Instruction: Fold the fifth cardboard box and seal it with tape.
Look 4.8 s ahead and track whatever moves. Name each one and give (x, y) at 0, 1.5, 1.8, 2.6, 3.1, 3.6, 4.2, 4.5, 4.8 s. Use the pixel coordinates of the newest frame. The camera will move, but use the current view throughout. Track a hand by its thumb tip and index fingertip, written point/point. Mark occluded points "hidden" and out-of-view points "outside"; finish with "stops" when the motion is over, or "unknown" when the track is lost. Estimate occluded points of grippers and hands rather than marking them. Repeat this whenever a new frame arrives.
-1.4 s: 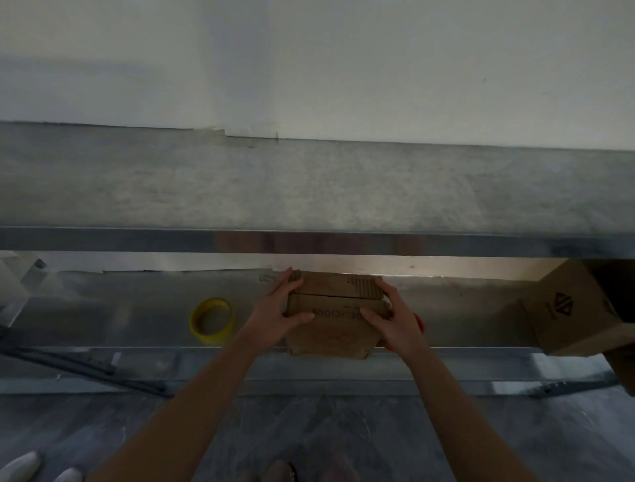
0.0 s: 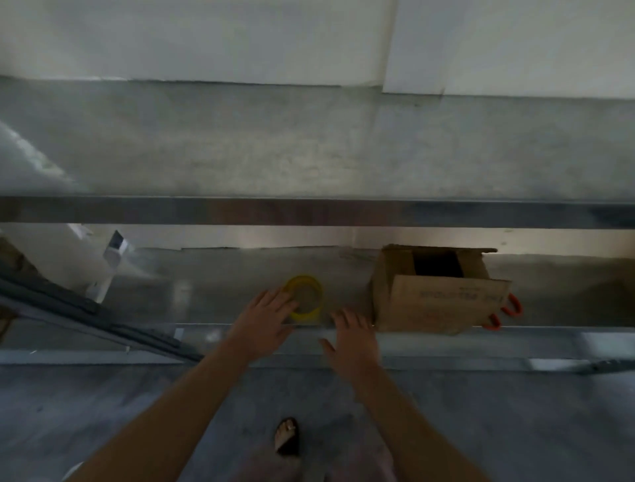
small printed cardboard box: (437, 291) (437, 291) (437, 291) (437, 291) (437, 291) (437, 291) (438, 297) (443, 299) (455, 299)
yellow tape roll: (304, 298) (431, 264) (423, 262) (411, 265) (418, 268) (419, 269) (421, 269) (423, 271) (428, 272)
left hand: (293, 325)/(288, 315) (484, 283)/(453, 259) (470, 282)/(432, 259) (445, 267)/(423, 249) (451, 271)/(435, 249) (453, 273)/(437, 250) (454, 273)/(442, 250) (456, 277)/(444, 252) (465, 283)/(452, 252)
right hand: (320, 336)/(332, 312) (535, 271)/(538, 272) (508, 276)/(511, 282) (488, 278)/(499, 282) (486, 285)/(488, 281) (478, 281)/(472, 279) (474, 310)/(466, 276) (466, 326)/(457, 286) (468, 316)/(480, 255)

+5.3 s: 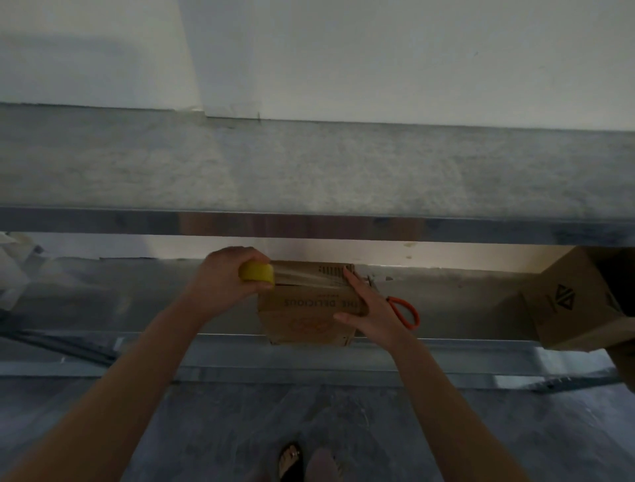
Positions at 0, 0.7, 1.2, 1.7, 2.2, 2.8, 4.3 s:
yellow tape roll: (256, 273) (231, 283) (202, 272) (220, 293) (210, 299) (225, 304) (218, 308)
red-handled scissors: (396, 307) (396, 307) (396, 307) (396, 307) (396, 307) (396, 307) (257, 393)
left hand: (279, 285)/(270, 262) (250, 289)/(242, 266) (227, 286)/(219, 269) (235, 294)/(235, 278) (226, 297)/(229, 268) (238, 304)/(241, 274) (229, 306)/(233, 285)
right hand: (329, 316)/(342, 267) (328, 316)/(336, 272) (329, 317)/(336, 274) (333, 316)/(339, 272) (334, 317)/(342, 272) (335, 319)/(344, 274) (247, 415)/(269, 393)

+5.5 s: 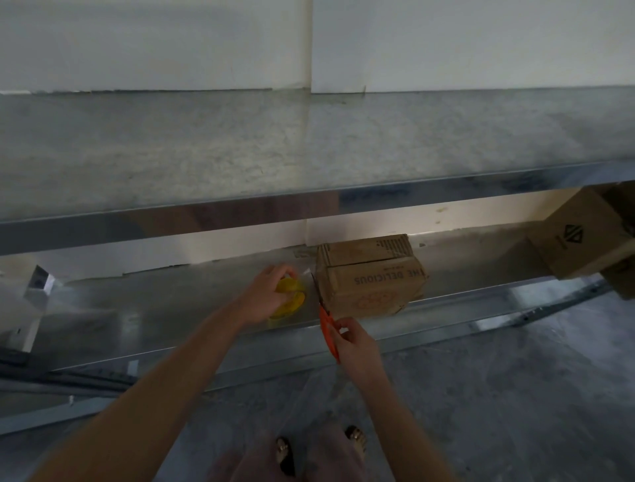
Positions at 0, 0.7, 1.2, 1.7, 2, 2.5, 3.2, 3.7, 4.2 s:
yellow tape roll: (287, 297) (289, 291) (294, 287) (293, 290) (304, 297) (295, 288) (285, 289) (253, 291) (251, 300)
red-handled scissors: (326, 320) (336, 325) (446, 328) (454, 288) (432, 277) (438, 275) stops
left hand: (295, 292)/(299, 276) (298, 291)/(297, 279) (303, 288)/(301, 273) (300, 289)/(300, 274) (308, 296)/(309, 281) (303, 286)/(304, 271) (293, 287)/(295, 271) (263, 292)/(261, 277) (265, 311)/(264, 294)
right hand: (327, 325)/(331, 331) (335, 328)/(344, 326) (450, 340)/(464, 324) (461, 294)/(468, 284) (443, 283)/(456, 277) (446, 298)/(448, 276) (321, 275)/(327, 268) (319, 287)/(328, 269) (271, 309)/(274, 298)

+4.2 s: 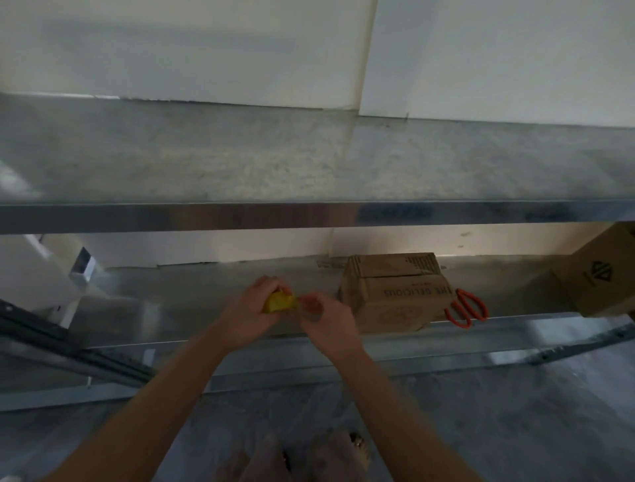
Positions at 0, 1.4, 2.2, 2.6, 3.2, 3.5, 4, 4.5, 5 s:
small printed cardboard box: (397, 292) (397, 292) (402, 289) (401, 293) (402, 312) (390, 283) (386, 285) stops
yellow tape roll: (279, 301) (271, 308) stops
left hand: (292, 313)/(292, 296) (289, 329)/(285, 301) (386, 291)/(361, 264) (382, 280)/(375, 261) (409, 332)/(358, 291) (395, 335)/(369, 303) (385, 322)/(377, 284) (374, 330)/(348, 287) (267, 339)/(264, 325)
right hand: (296, 312)/(299, 302) (313, 326)/(324, 323) (434, 284)/(435, 262) (427, 290)/(422, 267) (407, 335)/(431, 296) (405, 325)/(426, 273) (399, 320)/(408, 275) (399, 328)/(394, 290) (301, 331)/(304, 309)

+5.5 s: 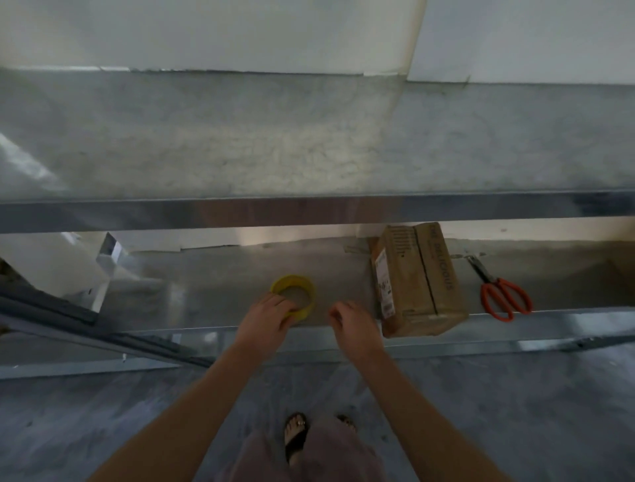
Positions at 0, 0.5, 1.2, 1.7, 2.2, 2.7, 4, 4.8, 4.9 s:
small printed cardboard box: (417, 280) (417, 280) (417, 280) (417, 280) (417, 280) (417, 280) (403, 279) (392, 287) (399, 280)
yellow tape roll: (293, 298) (350, 346) (379, 332) (375, 322) (366, 324) (370, 323) (340, 327) (336, 334) (349, 332)
left hand: (294, 317)/(295, 313) (374, 361)/(368, 323) (415, 347)/(398, 319) (413, 340)/(392, 309) (400, 335)/(379, 311) (397, 324)/(394, 283) (361, 329)/(357, 307) (354, 331)/(359, 297) (365, 330)/(367, 294)
right hand: (329, 315)/(331, 316) (393, 328)/(397, 330) (480, 317)/(487, 317) (494, 314)/(499, 315) (471, 311)/(476, 311) (458, 315)/(470, 312) (429, 309)/(440, 284) (411, 355)/(423, 288) (411, 341)/(432, 284)

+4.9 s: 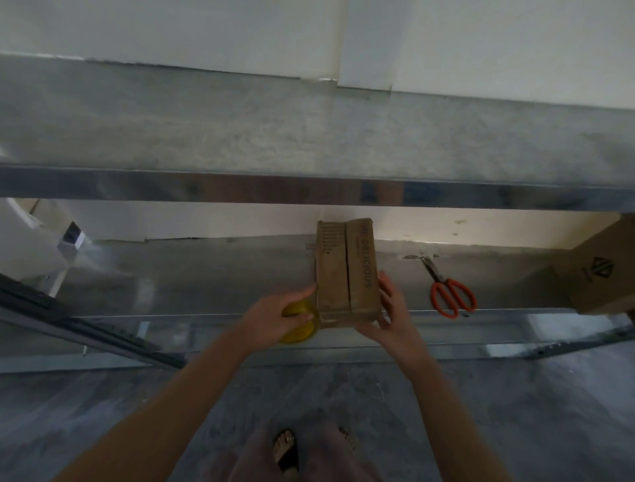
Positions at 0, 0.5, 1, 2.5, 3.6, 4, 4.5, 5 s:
yellow tape roll: (298, 320) (291, 310) (280, 315) (288, 322) (257, 322) (258, 318) (260, 317) (245, 314)
red-handled scissors: (446, 289) (446, 289) (446, 289) (442, 286) (339, 396) (312, 383) (313, 367) (328, 353)
left hand: (311, 316)/(316, 284) (305, 304)/(306, 284) (300, 313)/(300, 295) (306, 315)/(300, 302) (286, 320)/(288, 305) (288, 315)/(287, 303) (288, 317)/(289, 306) (273, 315)/(273, 304)
right hand: (350, 327)/(375, 276) (361, 301)/(376, 270) (358, 299)/(374, 270) (445, 302)/(450, 288) (323, 405)/(343, 390) (295, 382)/(302, 387) (307, 372)/(305, 378) (327, 358)/(323, 355)

